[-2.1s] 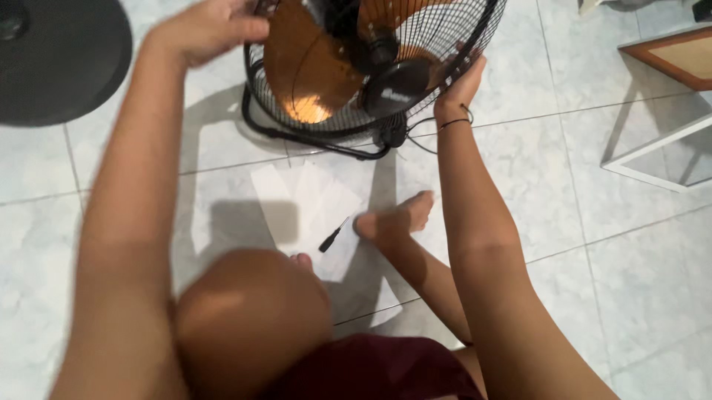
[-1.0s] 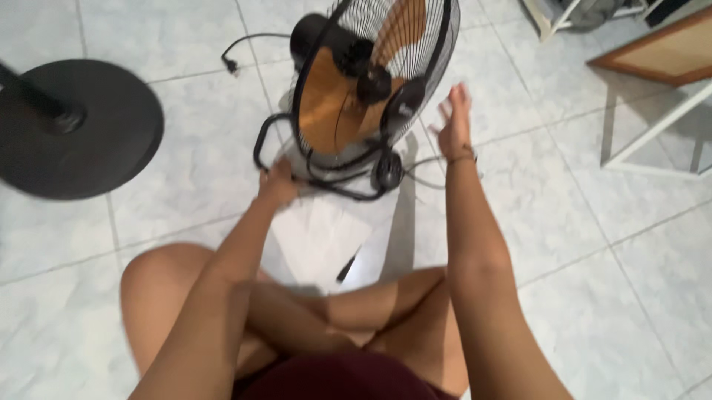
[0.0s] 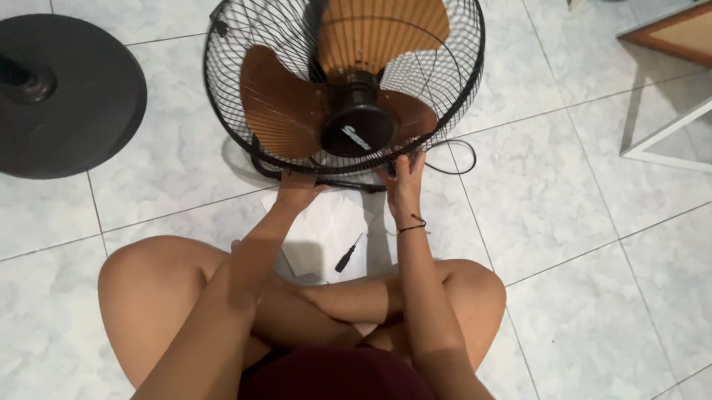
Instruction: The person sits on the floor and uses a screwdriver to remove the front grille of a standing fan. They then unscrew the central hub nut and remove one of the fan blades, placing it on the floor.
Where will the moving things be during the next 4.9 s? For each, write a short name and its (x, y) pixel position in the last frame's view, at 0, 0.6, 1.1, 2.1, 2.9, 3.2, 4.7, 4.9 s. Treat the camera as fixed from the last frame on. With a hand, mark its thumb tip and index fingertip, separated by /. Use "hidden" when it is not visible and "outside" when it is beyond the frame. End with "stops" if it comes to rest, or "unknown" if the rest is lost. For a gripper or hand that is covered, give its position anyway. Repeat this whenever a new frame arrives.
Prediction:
black floor fan with orange blades: (350, 89) (362, 90) (356, 93) (349, 144) (341, 130) (321, 132) (330, 148) (332, 149)
black-handled screwdriver: (348, 256) (348, 256) (348, 256) (348, 256) (348, 256) (348, 256) hidden (410, 244)
white paper tissues: (318, 231) (318, 231) (318, 231) (318, 231) (318, 231) (318, 231) (394, 251) (391, 252)
left hand: (327, 189)/(317, 169) (337, 194)/(330, 176) (335, 198)/(334, 187) (316, 211)/(314, 199) (222, 130)/(201, 96) (181, 105)/(180, 69) (261, 95)/(255, 79) (265, 94)/(259, 66)
right hand: (403, 154)/(413, 142) (469, 106)/(455, 92) (404, 22)/outside (350, 114)/(382, 61) (460, 114)/(465, 82) (427, 134)/(445, 104) (406, 231)/(406, 220) (395, 233)/(403, 219)

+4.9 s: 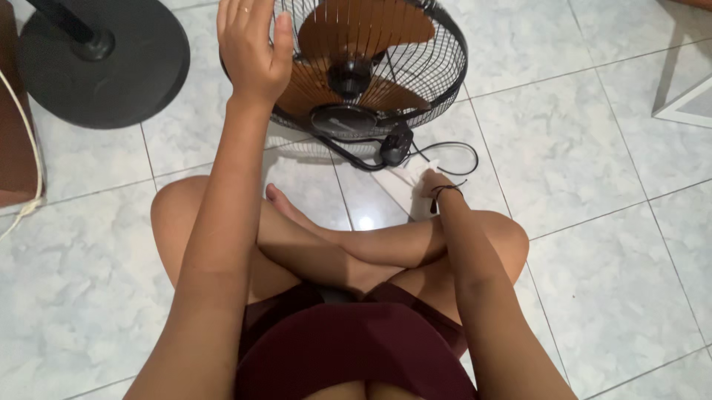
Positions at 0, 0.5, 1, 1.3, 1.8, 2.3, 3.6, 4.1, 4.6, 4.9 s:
black floor fan with orange blades: (349, 73) (350, 73) (366, 82) (351, 84) (341, 100) (342, 118) (352, 115) (351, 117) (350, 116) (353, 111)
black-handled screwdriver: (434, 200) (455, 166) (485, 116) hidden hidden hidden (442, 112) (449, 118) (449, 115) (452, 113)
white paper tissues: (407, 184) (481, 199) (481, 199) (481, 199) (481, 199) (481, 199) (481, 199) (481, 199) hidden hidden
left hand: (287, 16)/outside (292, 11)/outside (406, 9)/outside (368, 42)/outside (268, 66)/(243, 12) (283, 85)/(262, 24) (395, 91)/(387, 81) (398, 97)/(396, 90) (398, 93)/(396, 87) (403, 94)/(401, 81)
right hand: (420, 192)/(428, 179) (463, 187)/(471, 151) (476, 122)/(472, 110) (449, 93)/(438, 87) (432, 129)/(415, 122) (443, 135)/(435, 136) (447, 122)/(449, 115) stops

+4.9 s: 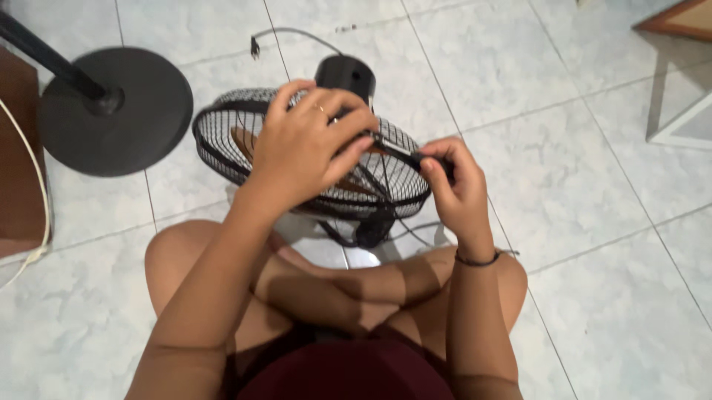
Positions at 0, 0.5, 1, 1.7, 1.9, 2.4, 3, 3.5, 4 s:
right hand: (424, 162)/(423, 155) (418, 162)/(420, 157) (415, 156)/(422, 154) (425, 157)/(418, 154) (420, 158)/(418, 149) (413, 162)/(409, 155) (417, 160)/(419, 151) (424, 158)/(416, 154) (420, 157)/(424, 152)

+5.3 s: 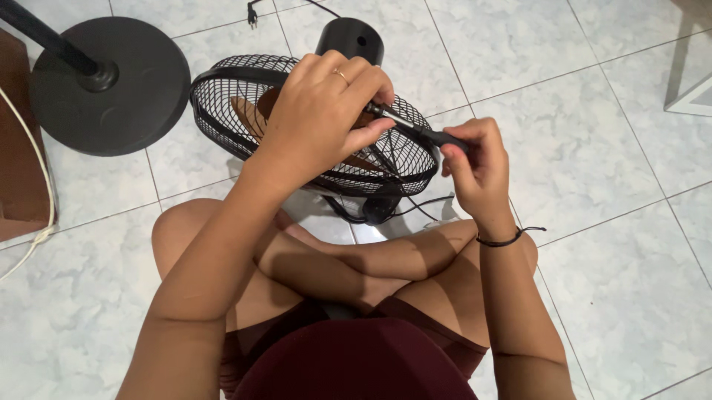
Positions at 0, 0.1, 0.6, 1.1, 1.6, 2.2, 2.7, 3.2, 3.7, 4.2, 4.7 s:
right hand: (442, 144)/(452, 135) (436, 149)/(456, 138) (458, 138)/(447, 129) (442, 138)/(446, 135) (448, 138)/(446, 132) (452, 131)/(454, 114) (448, 139)/(459, 129) (454, 137)/(449, 136) (455, 142)/(449, 128) (436, 139)/(449, 130) (453, 132)/(445, 137)

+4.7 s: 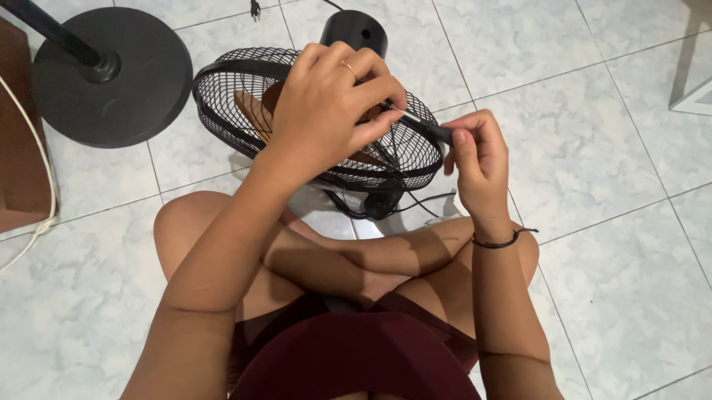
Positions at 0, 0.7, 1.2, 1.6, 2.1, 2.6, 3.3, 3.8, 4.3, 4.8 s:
black-handled screwdriver: (436, 130) (448, 133) (437, 125) (435, 136) (435, 132) (429, 131) (429, 135) (426, 126) (425, 126) (450, 137)
left hand: (399, 111)/(391, 108) (400, 114)/(391, 109) (396, 114)/(389, 105) (399, 113)/(390, 110) (402, 115)/(395, 109) (397, 115)/(387, 109) (388, 119)/(384, 104) (386, 118)/(383, 104) (386, 120)/(385, 106) (364, 107)/(363, 91)
right hand: (458, 128)/(450, 133) (456, 143)/(460, 131) (448, 138)/(461, 127) (451, 141)/(443, 135) (442, 138)/(454, 131) (450, 135)/(442, 137) (432, 140)/(446, 128) (435, 132)/(441, 123) (433, 132)/(441, 124) (423, 138)/(433, 125)

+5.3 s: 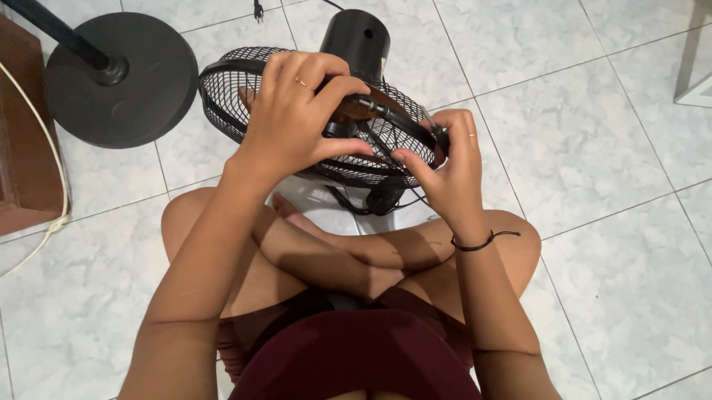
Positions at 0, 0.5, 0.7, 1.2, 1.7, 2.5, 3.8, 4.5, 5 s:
black-handled screwdriver: (438, 131) (438, 125) (429, 120) (431, 117) (425, 117) (440, 123) (432, 122) (438, 126) (439, 125)
left hand: (373, 149)/(358, 88) (377, 115)/(371, 86) (376, 106)/(375, 94) (385, 106)/(384, 94) (381, 106)/(381, 94) (396, 114)/(387, 102) (392, 117)/(383, 103) (396, 108)/(388, 109) (399, 116)/(390, 110)
right hand: (392, 150)/(428, 129) (437, 129)/(442, 120) (434, 128)/(437, 122) (435, 121)/(433, 114) (432, 119)/(434, 111) (432, 130)/(440, 115) (435, 124)/(438, 118) (456, 124)/(455, 133) (458, 134)/(462, 143)

